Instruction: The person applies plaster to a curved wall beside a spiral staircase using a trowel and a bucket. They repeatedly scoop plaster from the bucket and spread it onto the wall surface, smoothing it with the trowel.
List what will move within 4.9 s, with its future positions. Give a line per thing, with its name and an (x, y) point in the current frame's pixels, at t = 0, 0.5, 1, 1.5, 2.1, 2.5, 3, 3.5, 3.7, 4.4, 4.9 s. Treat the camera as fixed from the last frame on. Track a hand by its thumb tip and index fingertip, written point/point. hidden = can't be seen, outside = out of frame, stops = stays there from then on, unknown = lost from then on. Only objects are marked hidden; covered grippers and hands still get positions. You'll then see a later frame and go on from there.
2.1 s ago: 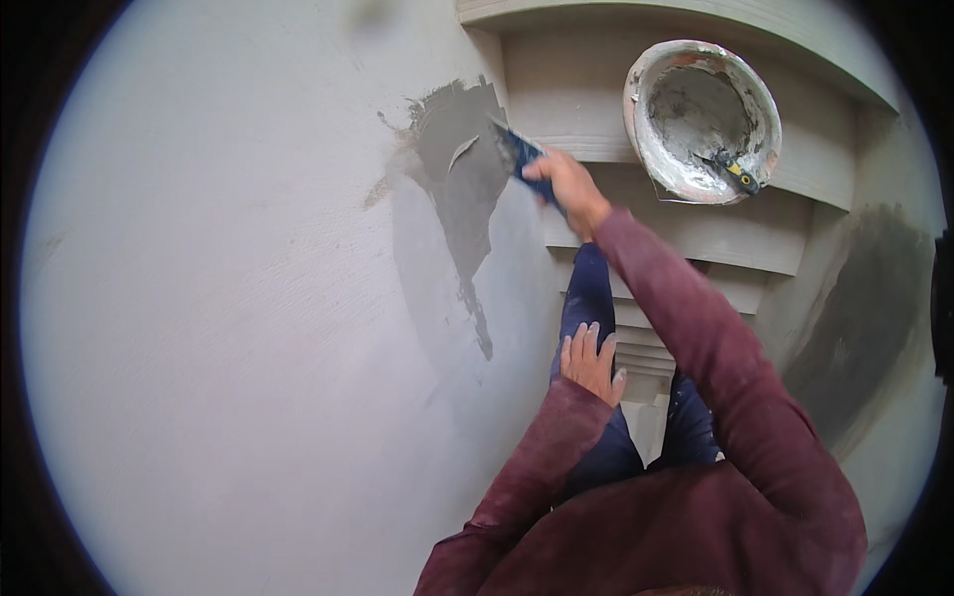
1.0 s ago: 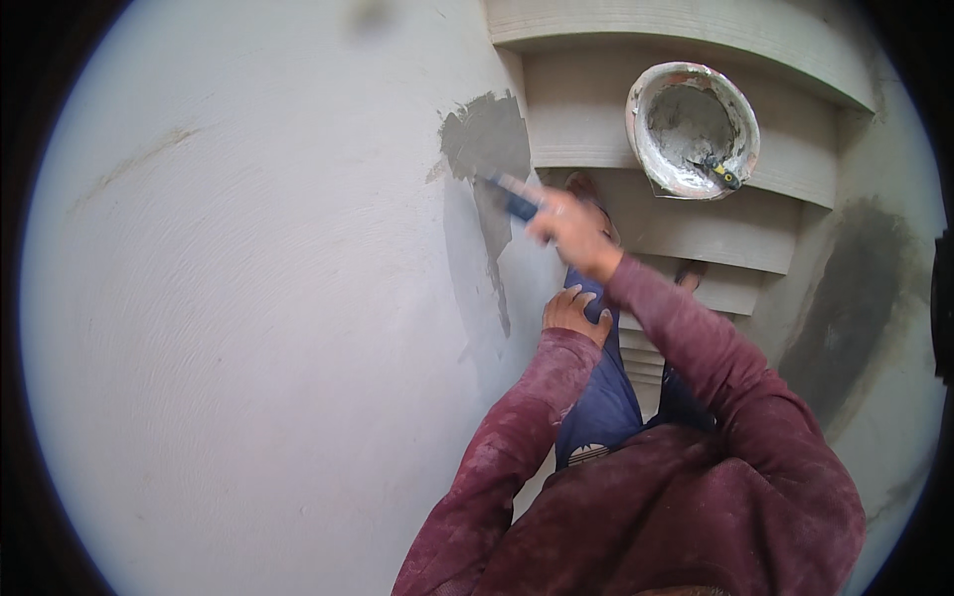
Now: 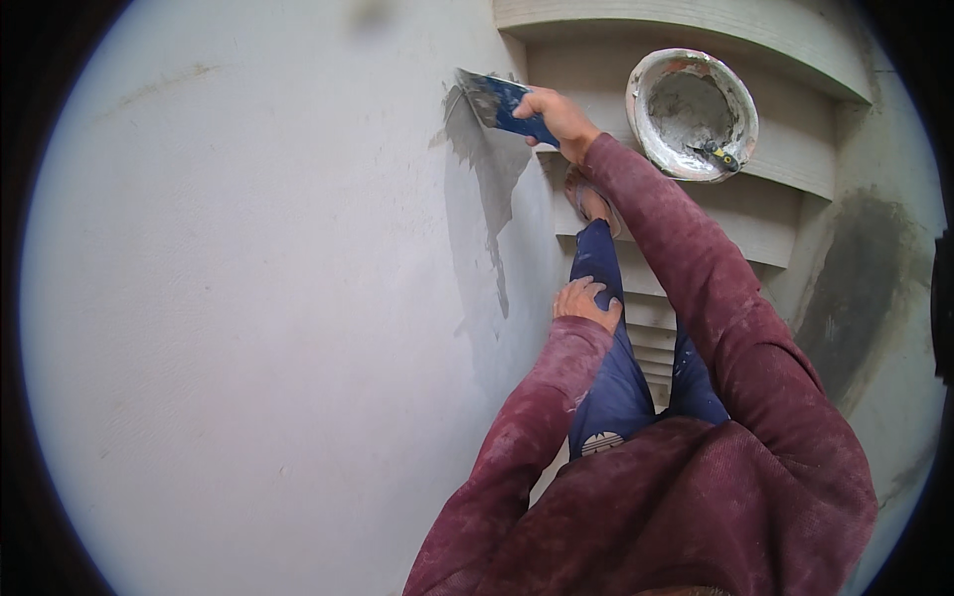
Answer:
blue flat plaster scraper: (504, 106) (456, 279) (455, 271) (528, 103) (554, 162) (541, 134) (544, 117) (544, 173) (539, 158) (549, 164) (534, 191)
left hand: (612, 301)/(599, 287) (604, 305)/(593, 290) (610, 307)/(599, 292) (611, 327)/(601, 313) (605, 332)/(597, 316) (601, 329)/(594, 311) (597, 328)/(590, 309) (596, 342)/(590, 324) stops
right hand: (516, 111)/(505, 109) (498, 321)/(456, 267) (495, 303)/(444, 261) (537, 111)/(524, 106) (565, 167)/(557, 168) (547, 139)/(540, 139) (549, 128)/(541, 126) (549, 188)/(542, 170) (536, 170)/(540, 153) (553, 156)/(544, 164) (541, 182)/(531, 194)

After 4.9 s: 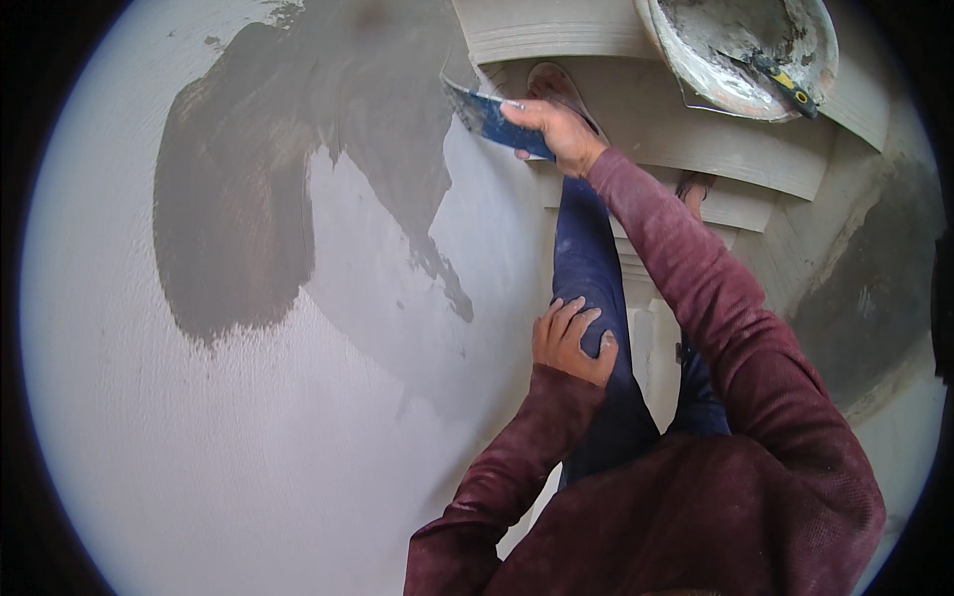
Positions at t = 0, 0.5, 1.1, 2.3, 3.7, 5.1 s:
blue flat plaster scraper: (493, 121) (496, 279) (512, 198) (501, 155) (511, 50) (425, 13)
left hand: (603, 337)/(594, 313) (624, 330)/(612, 309) (616, 335)/(608, 315) (617, 334)/(609, 312) (631, 327)/(621, 306) (616, 316)/(605, 295)
right hand: (503, 108)/(490, 125) (513, 282)/(490, 282) (525, 176)/(505, 189) (498, 143)/(491, 163) (510, 26)/(503, 52) (454, 60)/(425, 25)

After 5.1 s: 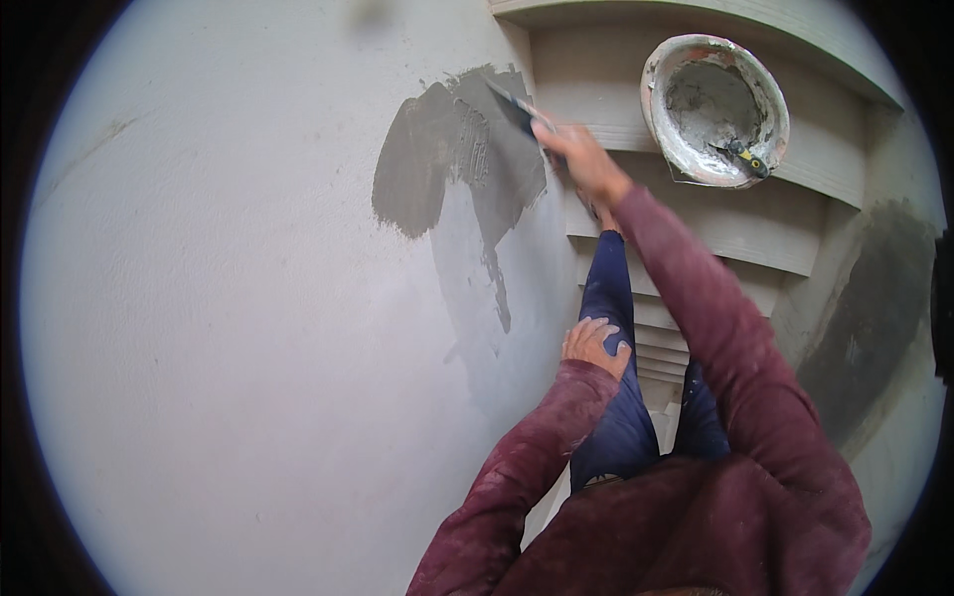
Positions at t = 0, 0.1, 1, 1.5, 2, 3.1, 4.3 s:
blue flat plaster scraper: (519, 113) (495, 105) (491, 282) (501, 133) (527, 98) (522, 289) (534, 312)
left hand: (620, 346)/(612, 330) (621, 348)/(614, 333) (631, 355)/(625, 340) (628, 360)/(622, 343) (621, 359)/(617, 342) (616, 358)/(611, 340) (639, 368)/(634, 351)
right hand: (530, 141)/(516, 119) (509, 119)/(497, 104) (516, 305)/(488, 274) (505, 175)/(504, 140) (533, 127)/(523, 103) (538, 296)/(510, 267) (550, 318)/(525, 288)

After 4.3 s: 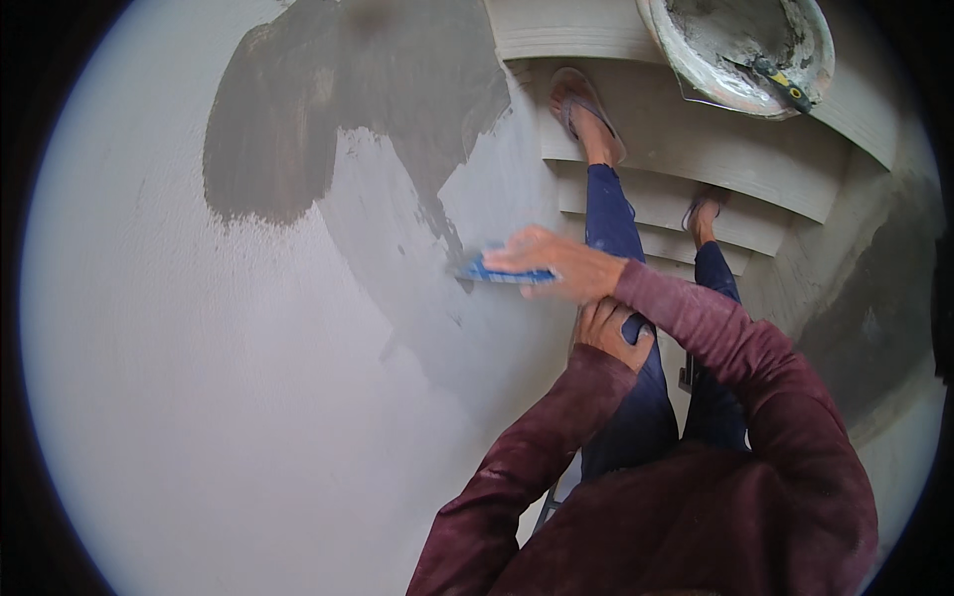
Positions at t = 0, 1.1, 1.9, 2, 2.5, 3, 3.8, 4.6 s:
blue flat plaster scraper: (504, 271) (504, 43) (493, 227) (494, 288) (559, 161) (479, 299) (365, 21) (348, 64)
left hand: (638, 332)/(633, 311) (610, 343)/(609, 321) (616, 339)/(610, 319) (621, 340)/(615, 319) outside outside stops
right hand: (525, 278)/(490, 240) (525, 73)/(512, 43) (509, 255)/(487, 214) (523, 298)/(496, 266) (570, 160)/(562, 156) (508, 318)/(474, 284) (393, 83)/(367, 10) (420, 124)/(344, 73)

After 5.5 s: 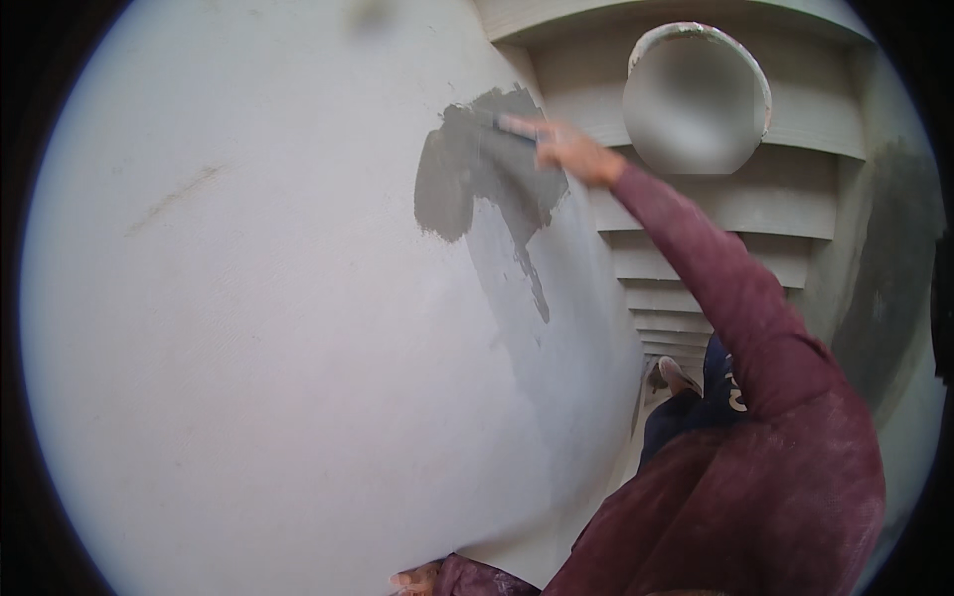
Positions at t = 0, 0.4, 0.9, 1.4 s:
blue flat plaster scraper: (510, 130) (505, 222) (479, 240) (508, 135)
right hand: (536, 160)/(499, 130) (544, 250)/(497, 224) (497, 280)/(474, 227) (528, 152)/(499, 123)

